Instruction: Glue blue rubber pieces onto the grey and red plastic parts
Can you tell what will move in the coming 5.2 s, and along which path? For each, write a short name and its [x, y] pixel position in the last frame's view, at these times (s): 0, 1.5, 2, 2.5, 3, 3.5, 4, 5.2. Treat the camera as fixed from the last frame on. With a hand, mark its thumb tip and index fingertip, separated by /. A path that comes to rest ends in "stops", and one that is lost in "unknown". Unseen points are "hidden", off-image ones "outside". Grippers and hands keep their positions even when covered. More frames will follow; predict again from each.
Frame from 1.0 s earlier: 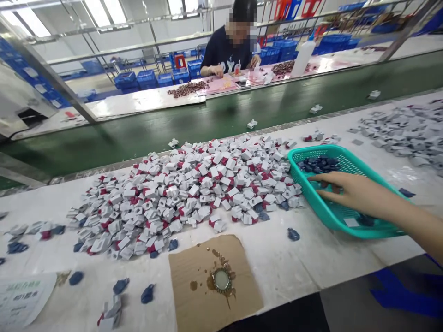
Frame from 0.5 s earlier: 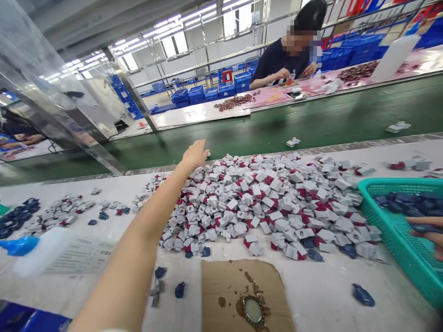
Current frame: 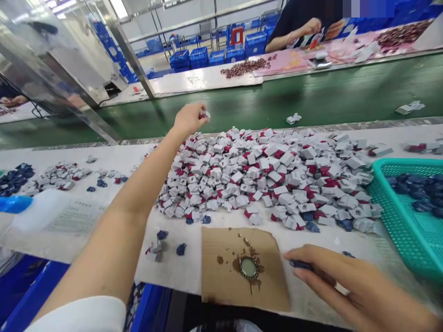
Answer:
grey and red plastic part: [206, 114] [140, 298] [95, 302] hidden hidden hidden hidden hidden
grey and red plastic part: [293, 118] [293, 118] [293, 118] [293, 118] [293, 118] [221, 121] [215, 127] [230, 278]
blue rubber piece: [301, 265] [215, 298] hidden hidden hidden hidden hidden hidden
blue rubber piece: hidden hidden hidden hidden hidden outside [382, 270] [225, 287]
left hand: [206, 124]/[205, 114] [203, 294]/[210, 279] [122, 291]/[120, 284] [178, 250]/[181, 246] [208, 134]/[199, 119] [221, 127]/[217, 123] [214, 131]/[213, 129] [218, 307]/[209, 283]
right hand: [290, 277]/[278, 270] [208, 291]/[227, 311] [291, 268]/[276, 243] unknown

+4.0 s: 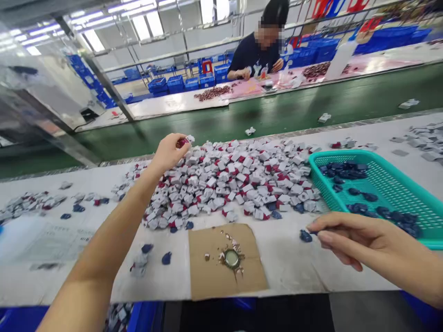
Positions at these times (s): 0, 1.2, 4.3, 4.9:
grey and red plastic part: [186, 141] [201, 277] hidden hidden
grey and red plastic part: [250, 131] [250, 131] [209, 235] [240, 254]
blue rubber piece: [315, 231] [203, 270] hidden hidden
blue rubber piece: hidden hidden [228, 254] [204, 263]
left hand: [188, 145]/[188, 143] [199, 290]/[192, 275] [184, 253]/[182, 233] [209, 285]/[198, 259]
right hand: [315, 233]/[303, 228] [206, 265]/[212, 267] [232, 256]/[230, 259] [208, 265]/[213, 269]

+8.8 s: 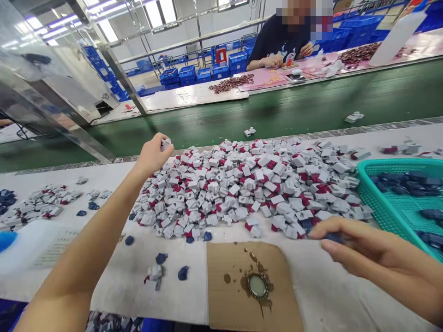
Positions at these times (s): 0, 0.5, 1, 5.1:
grey and red plastic part: [165, 144] [191, 305] [203, 304] hidden
grey and red plastic part: [250, 132] [250, 132] [250, 132] [223, 295]
blue rubber piece: [333, 238] [265, 295] hidden hidden
left hand: [171, 147]/[170, 143] [204, 300]/[203, 299] [205, 313]/[210, 275] [212, 330]/[218, 322]
right hand: [322, 245]/[313, 240] [265, 302]/[249, 289] unknown

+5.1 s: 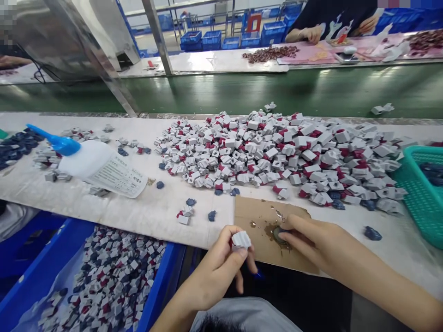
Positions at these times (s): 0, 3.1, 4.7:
grey and red plastic part: [270, 106] [217, 88] [279, 252]
left hand: [251, 248]/[251, 247] [217, 94]/[214, 94] [295, 279]/[278, 255]

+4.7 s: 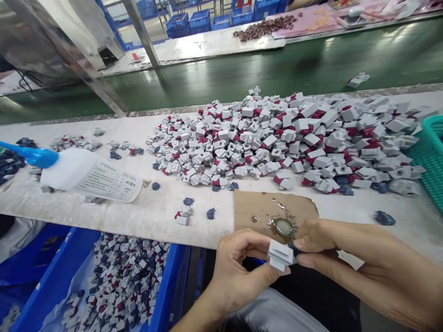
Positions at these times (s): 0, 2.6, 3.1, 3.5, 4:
grey and red plastic part: [255, 91] [230, 204] [263, 225] [272, 232] [281, 231]
blue rubber piece: hidden hidden [279, 226] [285, 230] [303, 240]
left hand: [300, 280]/[280, 254] [234, 208]/[235, 194] [273, 241]/[257, 218] [283, 248]/[264, 228] [287, 239]/[282, 228]

